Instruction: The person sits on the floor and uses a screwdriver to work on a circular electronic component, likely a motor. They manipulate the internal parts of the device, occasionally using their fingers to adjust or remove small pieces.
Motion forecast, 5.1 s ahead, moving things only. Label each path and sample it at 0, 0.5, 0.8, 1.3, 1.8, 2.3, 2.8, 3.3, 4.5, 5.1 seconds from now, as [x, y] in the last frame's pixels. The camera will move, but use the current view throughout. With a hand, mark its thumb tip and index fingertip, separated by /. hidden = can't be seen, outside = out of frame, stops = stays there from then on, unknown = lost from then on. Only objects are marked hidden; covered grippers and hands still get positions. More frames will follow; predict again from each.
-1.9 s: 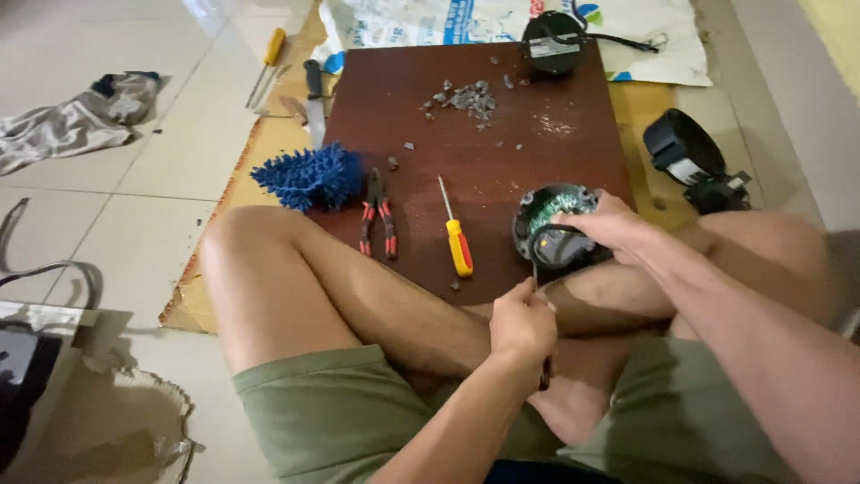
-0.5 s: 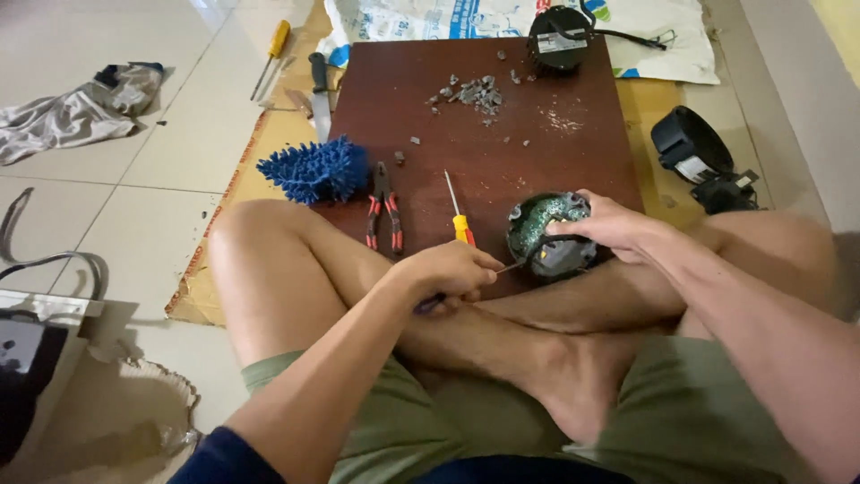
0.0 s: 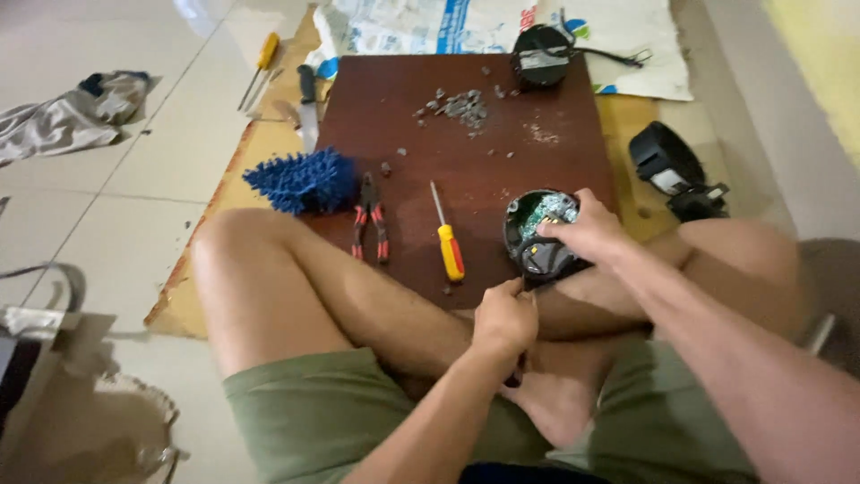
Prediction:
round black motor housing with green circuit board: [544, 233] [553, 227] [543, 233] [543, 236] [543, 235] [548, 233] [549, 234] [565, 221] [560, 218] [537, 229]
screwdriver with dark blue handle: [520, 329] [512, 317] [454, 279] [455, 283] [471, 274] [484, 286] [485, 282] hidden hidden [466, 290]
left hand: [528, 292]/[530, 283] [543, 300]/[528, 281] [462, 284]/[472, 273] [457, 283]/[472, 280] [456, 270]/[464, 286] [472, 294]/[487, 288] [483, 284]/[491, 291] [532, 296]/[524, 272] [547, 283]/[550, 276] [474, 291]/[495, 279]
right hand: [537, 231]/[571, 201] [550, 220]/[582, 209] [555, 221]/[578, 212] [532, 230]/[565, 212] [521, 229]/[552, 207] [537, 224]/[560, 207] [542, 228]/[566, 203] [564, 210]/[606, 197] [565, 201]/[601, 193] [534, 227]/[557, 197]

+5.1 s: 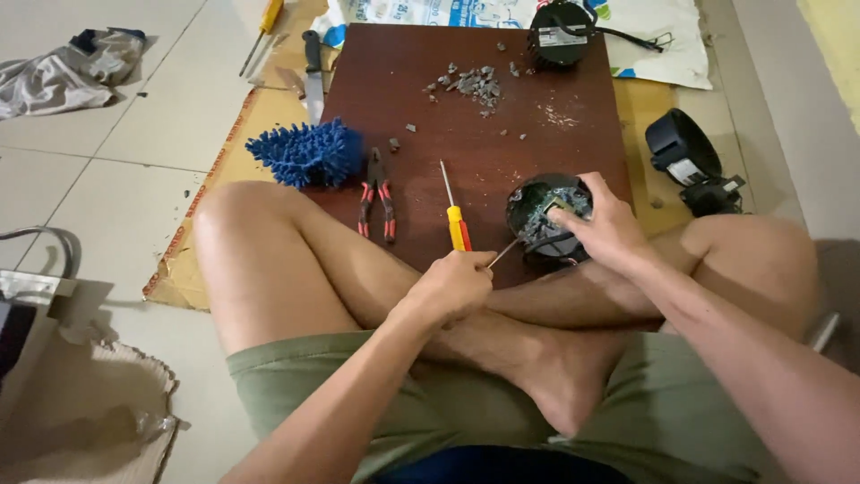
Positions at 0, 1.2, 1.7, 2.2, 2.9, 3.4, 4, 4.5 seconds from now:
round black motor housing with green circuit board: [550, 216] [552, 218] [560, 210] [573, 200] [570, 204] stops
screwdriver with dark blue handle: [478, 276] hidden [549, 263] [443, 216] [417, 206] stops
pliers with red and black handles: [376, 192] [376, 192] [376, 192] [376, 192] [376, 192] [385, 190] [483, 224] [497, 210]
left hand: [487, 277]/[507, 266] [505, 264]/[508, 264] [557, 268]/[561, 261] [456, 227]/[451, 220] [422, 224]/[419, 215] [392, 190]/[365, 203] [469, 237]/[467, 211] [489, 213]/[478, 197]
right hand: [547, 215]/[572, 185] [550, 210]/[571, 183] [562, 209]/[588, 185] [575, 191]/[608, 176] [571, 201]/[599, 189] [564, 212]/[597, 185] [562, 221]/[597, 174] [564, 222]/[604, 176]

